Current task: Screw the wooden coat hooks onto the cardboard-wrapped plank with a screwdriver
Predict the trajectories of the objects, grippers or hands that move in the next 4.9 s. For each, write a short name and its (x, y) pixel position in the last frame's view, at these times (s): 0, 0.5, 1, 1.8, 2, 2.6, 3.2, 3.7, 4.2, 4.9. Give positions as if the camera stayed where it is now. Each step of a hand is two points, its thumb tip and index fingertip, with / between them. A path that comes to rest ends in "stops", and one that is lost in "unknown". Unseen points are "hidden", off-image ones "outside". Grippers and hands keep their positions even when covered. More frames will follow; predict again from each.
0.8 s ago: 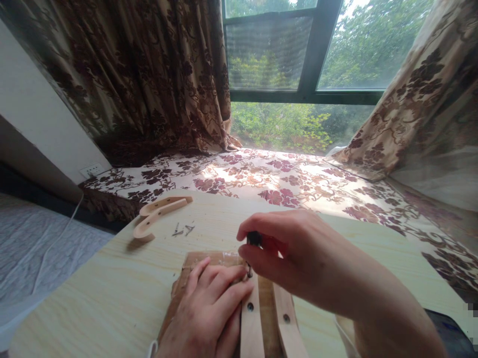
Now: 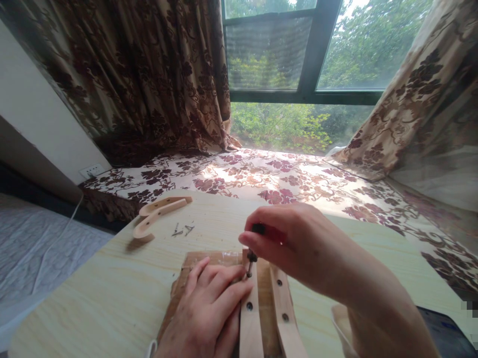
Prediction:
right hand: (246, 241)/(254, 249) (246, 246)/(248, 250) (244, 248)/(247, 255) (247, 242)/(249, 246) (242, 253)/(242, 257) (242, 238)/(250, 245) (247, 245)/(245, 245) (246, 251)/(242, 254) (245, 251)/(245, 257) (243, 239)/(253, 242)

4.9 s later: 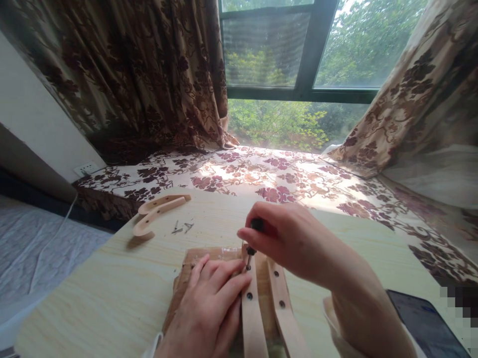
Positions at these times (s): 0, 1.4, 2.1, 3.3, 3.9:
small black-handled screwdriver: (254, 239) (241, 263) (247, 253) (239, 254) (240, 252)
cardboard-wrapped plank with wooden hooks: (229, 305) (244, 335) (244, 327) stops
left hand: (230, 301)/(253, 280) (232, 279)/(225, 248) (235, 282)/(230, 257) stops
right hand: (243, 237)/(252, 239) (239, 256)/(243, 256) (250, 259)/(250, 257) (238, 256)/(247, 257) (239, 254)/(247, 254)

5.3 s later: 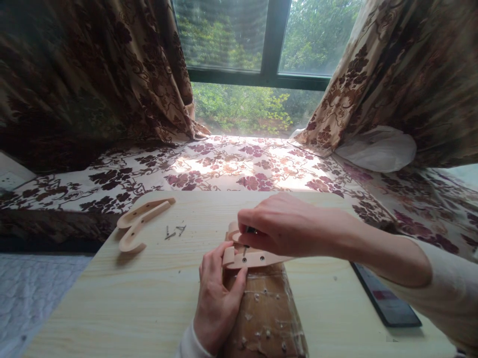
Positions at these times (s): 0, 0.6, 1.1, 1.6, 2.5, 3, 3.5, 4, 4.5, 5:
small black-handled screwdriver: (249, 234) (246, 243) (242, 245) (244, 244) (242, 243) (239, 248) stops
left hand: (239, 266)/(231, 245) (239, 267)/(232, 246) (239, 266)/(231, 246) (239, 267)/(231, 246) (236, 267)/(225, 242) (240, 305)/(247, 282) (249, 306)/(249, 271) stops
right hand: (245, 238)/(256, 238) (241, 246)/(254, 249) (235, 246)/(247, 246) (237, 242)/(250, 243) (237, 239)/(247, 242) (240, 246)/(246, 250) (240, 245)/(245, 249) (245, 247)/(251, 254) (241, 249)/(248, 253) (240, 246)/(249, 251)

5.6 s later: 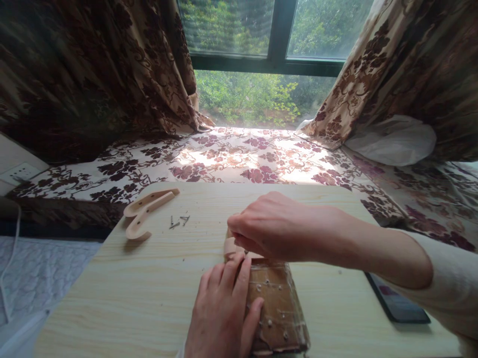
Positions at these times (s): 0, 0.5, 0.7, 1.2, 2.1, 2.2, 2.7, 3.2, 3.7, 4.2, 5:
right hand: (246, 240)/(256, 245) (243, 238)/(253, 242) (249, 246)/(256, 252) (246, 245)/(255, 250) (243, 235)/(253, 241) (242, 242)/(254, 247) (241, 237)/(253, 240) (235, 231)/(248, 234) (229, 225)/(244, 229) (230, 226)/(246, 233) (229, 238)/(242, 236)

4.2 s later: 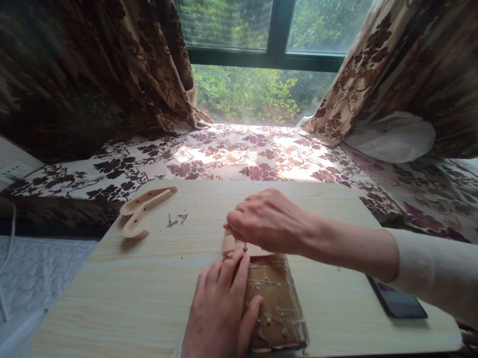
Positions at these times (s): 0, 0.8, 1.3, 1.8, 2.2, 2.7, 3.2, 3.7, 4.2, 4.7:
right hand: (228, 224)/(245, 231) (228, 236)/(240, 234) (229, 218)/(245, 224) (228, 222)/(244, 226) (233, 250)/(247, 249) (234, 250)/(247, 248) (237, 241)/(247, 241) (237, 241)/(249, 241) (237, 230)/(248, 233) (239, 234)/(249, 237)

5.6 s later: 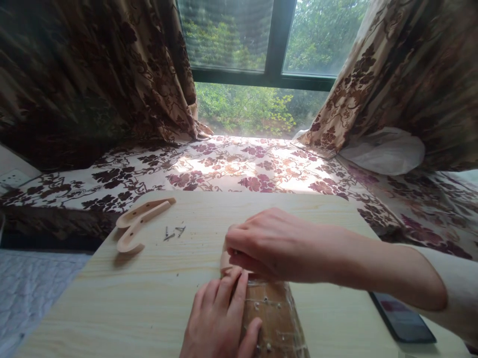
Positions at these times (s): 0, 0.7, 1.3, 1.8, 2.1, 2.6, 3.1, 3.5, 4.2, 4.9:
right hand: (235, 258)/(245, 260) (234, 252)/(245, 250) (236, 257)/(246, 256) (233, 263)/(241, 264) (234, 254)/(244, 255) (232, 250)/(241, 250) (230, 254)/(240, 255) (233, 260)/(243, 260) (233, 251)/(243, 251) (232, 262)/(243, 260)

